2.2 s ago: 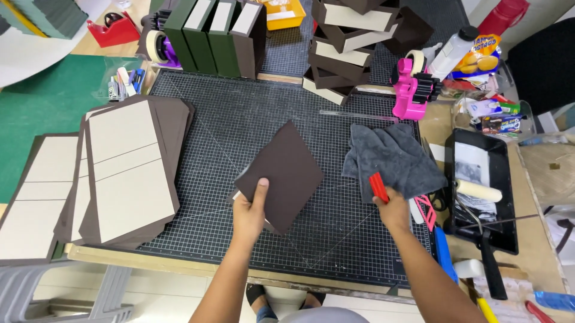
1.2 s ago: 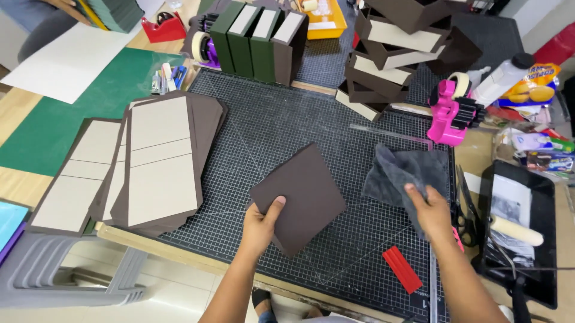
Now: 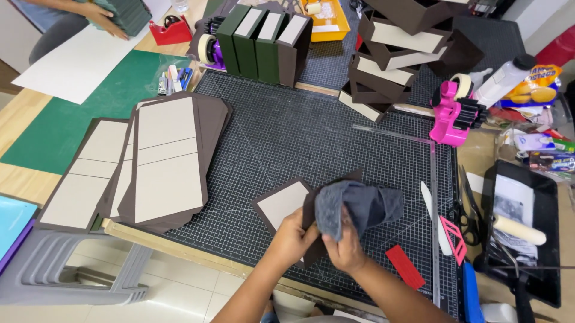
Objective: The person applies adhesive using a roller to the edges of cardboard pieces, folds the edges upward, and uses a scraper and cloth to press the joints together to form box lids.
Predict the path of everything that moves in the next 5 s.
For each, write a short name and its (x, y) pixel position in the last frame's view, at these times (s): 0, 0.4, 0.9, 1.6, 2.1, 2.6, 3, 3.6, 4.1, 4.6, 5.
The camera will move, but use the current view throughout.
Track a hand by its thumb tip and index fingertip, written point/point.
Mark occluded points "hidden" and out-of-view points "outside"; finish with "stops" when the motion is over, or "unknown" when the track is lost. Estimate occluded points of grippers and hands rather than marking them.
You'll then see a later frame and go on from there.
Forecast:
brown paper-covered cardboard cover: (301, 208) (311, 204) (314, 192) (316, 192) (315, 191) (312, 191) (310, 191) (316, 190) (318, 190) stops
red plastic scraper: (405, 266) (405, 266) (405, 266) (405, 266) (403, 260) (344, 209) (350, 209) (313, 213) (335, 210) (405, 253) (397, 278)
gray cloth: (355, 206) (386, 172) (405, 166) stops
left hand: (320, 224)/(323, 220) (308, 226)/(314, 218) (316, 223)/(322, 214) (323, 216)/(319, 220) (319, 216)/(316, 221) (317, 215)/(317, 219) (312, 211)/(316, 220) (321, 220)/(320, 211) (321, 216)/(322, 213) (319, 214)/(317, 213) (318, 210)/(312, 205)
right hand: (325, 237)/(335, 215) (397, 153)/(415, 149) (361, 206)/(371, 181) (360, 200)/(361, 195) (400, 267)/(410, 259) (350, 221)/(355, 198) (354, 221)/(362, 193) (322, 227)/(330, 196) (337, 220)/(351, 190) (397, 243)/(406, 226) (349, 223)/(337, 217)

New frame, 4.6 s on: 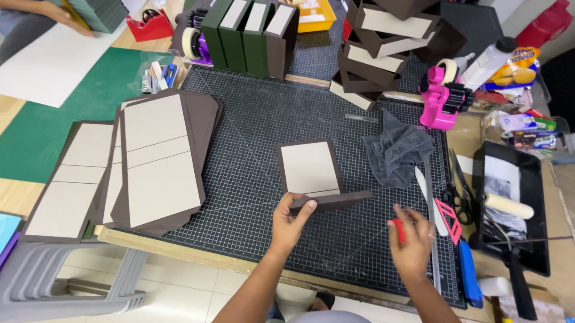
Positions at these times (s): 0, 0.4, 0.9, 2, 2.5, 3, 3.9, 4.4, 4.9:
brown paper-covered cardboard cover: (317, 179) (314, 179) (312, 179) (313, 180) (311, 179) (311, 183) (306, 183) stops
red plastic scraper: (400, 231) (396, 254) stops
left hand: (312, 203)/(310, 202) (311, 199)/(304, 195) (331, 203)/(325, 202) (339, 195)/(334, 192) (336, 193)/(329, 193) (321, 197)/(315, 193) (307, 199)/(303, 196) (302, 199)/(300, 190) (297, 200)/(293, 192)
right hand: (389, 225)/(397, 207) (343, 209)/(330, 204) (339, 201)/(334, 196) (358, 193)/(356, 187) (354, 189)/(347, 181) (333, 195)/(329, 189) (315, 197)/(311, 194) (310, 198)/(309, 195) (302, 198)/(301, 194)

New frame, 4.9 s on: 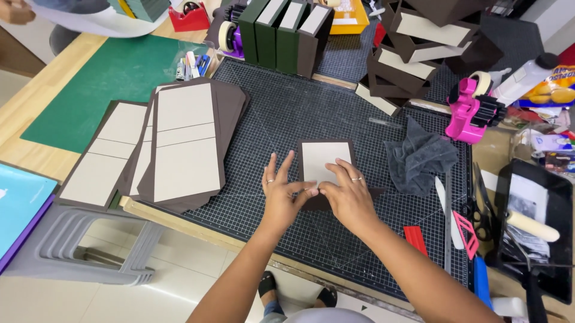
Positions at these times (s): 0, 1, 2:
left hand: (318, 193)/(315, 186) (320, 192)/(317, 190) (332, 195)/(327, 195)
right hand: (322, 193)/(322, 189) (380, 189)/(378, 185) (376, 191)/(374, 188)

